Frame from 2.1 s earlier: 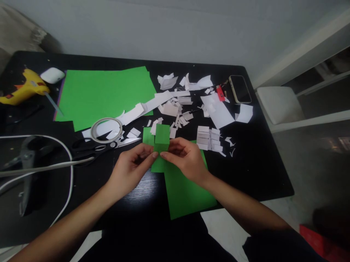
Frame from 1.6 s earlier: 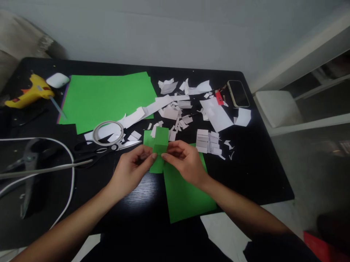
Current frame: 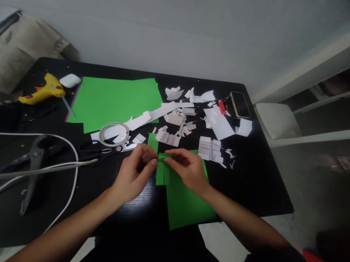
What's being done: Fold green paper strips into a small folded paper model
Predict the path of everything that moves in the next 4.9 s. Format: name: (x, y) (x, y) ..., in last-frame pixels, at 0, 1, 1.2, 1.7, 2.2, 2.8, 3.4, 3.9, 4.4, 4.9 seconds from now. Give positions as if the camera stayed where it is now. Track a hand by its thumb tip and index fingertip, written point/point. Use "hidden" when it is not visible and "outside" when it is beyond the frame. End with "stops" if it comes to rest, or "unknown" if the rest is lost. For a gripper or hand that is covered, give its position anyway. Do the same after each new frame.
right hand: (164, 160)/(165, 153) (165, 162)/(166, 159) (164, 162)/(166, 157) (165, 162)/(166, 158) (165, 162)/(166, 158) (165, 162)/(166, 158) (165, 162)/(166, 159) (165, 161)/(167, 159) (165, 160)/(165, 163) (165, 161)/(166, 166)

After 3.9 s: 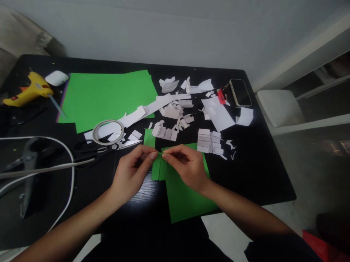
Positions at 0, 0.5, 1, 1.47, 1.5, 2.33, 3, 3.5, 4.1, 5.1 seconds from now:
folded green paper strip: (159, 165) (159, 169) (159, 169) (158, 169) (158, 169) (161, 163) (156, 152) (163, 148) (162, 150) (166, 148)
left hand: (156, 154)/(156, 157) (156, 157)/(158, 159) (158, 157)/(158, 156) (157, 157)/(157, 159) (157, 157)/(157, 159) (151, 155)/(157, 151) (152, 150)/(152, 154) (157, 156)/(154, 148) (146, 151)/(148, 149) (149, 156)/(155, 157)
right hand: (162, 157)/(164, 155) (162, 156)/(163, 159) (162, 157)/(163, 162) (163, 157)/(162, 162) (163, 157)/(162, 162) (165, 151)/(165, 157) (161, 158)/(160, 149) (169, 142)/(170, 148) (168, 151)/(170, 145) (168, 148)/(173, 138)

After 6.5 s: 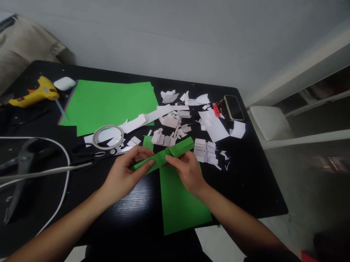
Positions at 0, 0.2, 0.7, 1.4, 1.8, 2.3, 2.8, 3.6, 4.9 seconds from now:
left hand: (152, 162)/(153, 157) (152, 160)/(153, 155) (151, 160)/(153, 154) (154, 161)/(153, 154) (157, 164)/(155, 154) (156, 166)/(155, 150) (150, 156)/(148, 149) (146, 156)/(149, 149) (149, 163)/(158, 156)
right hand: (165, 156)/(168, 153) (164, 157)/(168, 154) (166, 156)/(169, 155) (166, 155)/(168, 152) (166, 154)/(168, 149) (168, 151)/(171, 147) (171, 149)/(174, 144) (171, 149)/(174, 143) (162, 155)/(163, 153)

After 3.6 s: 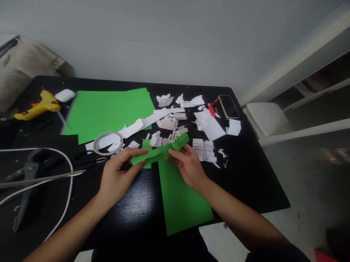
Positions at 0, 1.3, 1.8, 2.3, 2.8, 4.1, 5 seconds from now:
folded green paper strip: (161, 152) (164, 156) (161, 161) (159, 162) (157, 164) (155, 167) (153, 167)
left hand: (145, 159)/(147, 152) (149, 165)/(157, 158) (149, 163)/(151, 159) (151, 163)/(151, 161) (153, 163)/(152, 162) (153, 170)/(151, 172) (155, 173)/(148, 176)
right hand: (169, 150)/(172, 144) (160, 156)/(161, 155) (158, 166)/(156, 159) (157, 167)/(155, 162) (157, 167)/(155, 163) (156, 167)/(167, 175) (157, 168)/(154, 166)

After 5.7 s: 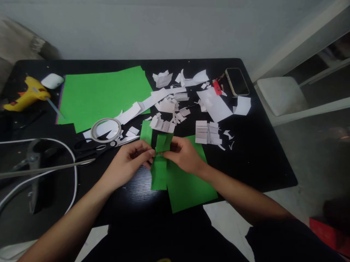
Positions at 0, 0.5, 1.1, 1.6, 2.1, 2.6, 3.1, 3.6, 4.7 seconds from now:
folded green paper strip: (161, 159) (161, 146) (146, 148) (154, 142) (154, 148) (154, 148) (154, 149) (157, 148) (162, 154)
left hand: (156, 152)/(154, 157) (157, 158)/(151, 145) (141, 143)/(133, 131) (154, 149)/(152, 145) (152, 148)/(151, 148) (152, 149)/(153, 148) (152, 150)/(153, 151) (152, 152)/(157, 149) (158, 149)/(156, 155)
right hand: (156, 154)/(159, 149) (161, 145)/(163, 134) (155, 153)/(158, 149) (157, 147)/(160, 142) (155, 152)/(156, 147) (157, 150)/(156, 148) (156, 150)/(155, 148) (156, 148)/(158, 143) (160, 147)/(159, 145)

